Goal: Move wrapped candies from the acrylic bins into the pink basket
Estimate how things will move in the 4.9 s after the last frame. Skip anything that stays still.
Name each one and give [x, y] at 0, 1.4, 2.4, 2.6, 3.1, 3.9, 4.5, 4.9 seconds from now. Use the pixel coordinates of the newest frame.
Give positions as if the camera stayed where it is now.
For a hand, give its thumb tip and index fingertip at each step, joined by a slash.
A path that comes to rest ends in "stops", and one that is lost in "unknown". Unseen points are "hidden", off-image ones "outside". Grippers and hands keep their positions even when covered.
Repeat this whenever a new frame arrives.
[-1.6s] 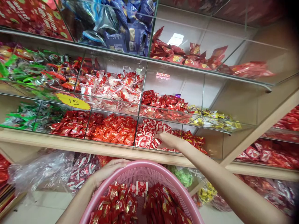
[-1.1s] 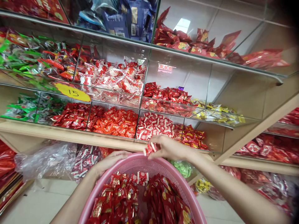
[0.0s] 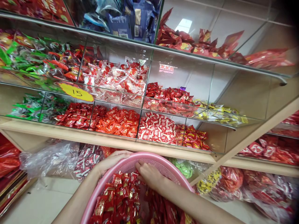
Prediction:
handful of red-and-white candies: hidden hidden hidden hidden hidden hidden [156, 132] [149, 155]
right hand: [140, 176]/[138, 169] [140, 181]/[138, 170] [157, 133]/[157, 130] [154, 129]/[153, 125] [156, 127]/[154, 123] [156, 134]/[155, 130] [156, 134]/[156, 132] [150, 156]/[146, 151]

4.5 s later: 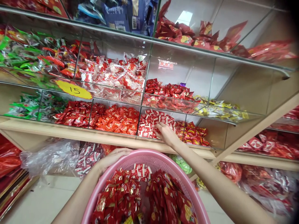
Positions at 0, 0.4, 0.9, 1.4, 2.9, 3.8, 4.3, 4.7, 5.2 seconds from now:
pink plastic basket: [145, 195] [145, 198] [145, 200] [145, 201] [143, 186] [145, 199] stops
handful of red-and-white candies: [156, 129] [150, 152] [143, 176] hidden hidden hidden hidden hidden hidden
handful of red-and-white candies: hidden hidden hidden hidden [150, 129] [152, 163] [147, 171] [146, 173] hidden
right hand: [156, 131]/[156, 129] [150, 153]/[147, 148] [145, 180]/[145, 177] [146, 179]/[145, 179] [145, 133]/[147, 130] [150, 168]/[148, 164] [146, 178]/[143, 174] [147, 180]/[144, 176] [148, 175]/[143, 169]

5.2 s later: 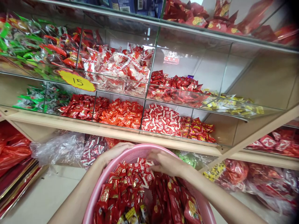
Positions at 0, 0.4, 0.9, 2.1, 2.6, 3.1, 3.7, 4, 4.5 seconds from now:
handful of red-and-white candies: hidden hidden hidden [159, 123] [151, 159] [151, 162] hidden hidden hidden
right hand: [151, 168]/[146, 162] [151, 126]/[154, 125] [161, 126]/[162, 126] [156, 129]/[158, 125] [152, 163]/[152, 158] [151, 168]/[152, 159] [174, 125]/[168, 124] [173, 125]/[169, 125] [171, 128]/[167, 125]

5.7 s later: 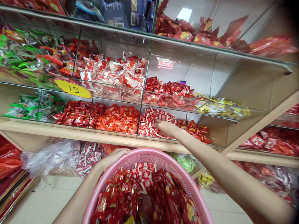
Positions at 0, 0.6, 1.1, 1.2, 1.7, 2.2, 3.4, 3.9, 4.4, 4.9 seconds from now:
pink plastic basket: [146, 195] [146, 201] [146, 201] [146, 202] [147, 201] [146, 201] [144, 188] stops
handful of red-and-white candies: [156, 126] [142, 176] [141, 192] [142, 192] hidden hidden hidden hidden hidden hidden
right hand: [159, 132]/[156, 129] [151, 176]/[148, 177] [150, 202]/[147, 202] [151, 199]/[147, 200] [146, 198]/[144, 199] [144, 207]/[145, 201] [168, 132]/[163, 134] [161, 133]/[162, 131] [160, 129]/[159, 129] [156, 130]/[154, 127]

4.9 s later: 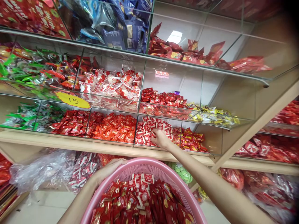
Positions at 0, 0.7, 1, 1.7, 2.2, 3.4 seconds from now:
pink plastic basket: [143, 201] [142, 202] [142, 203] [142, 203] [143, 204] [142, 216]
right hand: [154, 138]/[151, 136] [147, 135]/[148, 136] [143, 139]/[148, 139] [150, 140]/[153, 138] [149, 147]/[153, 142] [155, 144]/[159, 140]

